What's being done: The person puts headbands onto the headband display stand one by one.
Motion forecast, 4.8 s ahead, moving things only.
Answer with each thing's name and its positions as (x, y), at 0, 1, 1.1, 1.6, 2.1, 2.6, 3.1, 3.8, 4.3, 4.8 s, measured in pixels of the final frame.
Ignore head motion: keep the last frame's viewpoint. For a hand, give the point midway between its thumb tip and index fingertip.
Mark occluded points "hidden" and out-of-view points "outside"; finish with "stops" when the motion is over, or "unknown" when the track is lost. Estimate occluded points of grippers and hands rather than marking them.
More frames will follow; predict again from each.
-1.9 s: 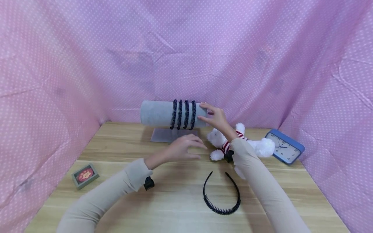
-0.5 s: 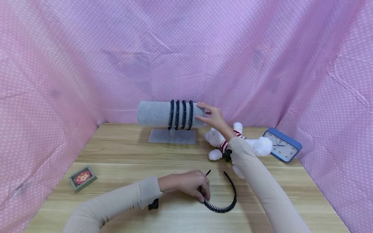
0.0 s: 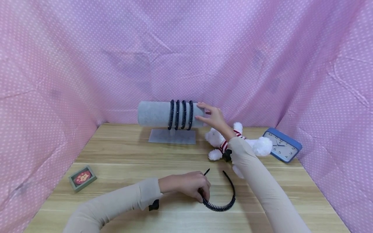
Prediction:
black toothed headband: (219, 208) (199, 190) (196, 188) (181, 168) (157, 149) (134, 138) (121, 129) (115, 116) (122, 110) (133, 107)
left hand: (204, 205) (183, 185) (181, 183) (166, 166) (142, 150) (118, 142) (105, 134) (100, 126) (111, 120) (125, 115)

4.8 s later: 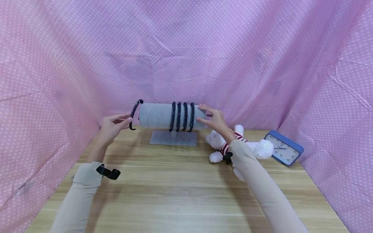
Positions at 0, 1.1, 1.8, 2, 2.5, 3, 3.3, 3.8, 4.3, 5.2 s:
black toothed headband: (135, 109) (143, 111) (143, 113) (142, 113) (143, 113) (143, 113) (143, 113) (146, 114) (150, 114) (160, 114)
left hand: (127, 117) (138, 115) (138, 115) (138, 114) (135, 111) (139, 110) (140, 110) (144, 110) (148, 111) (159, 112)

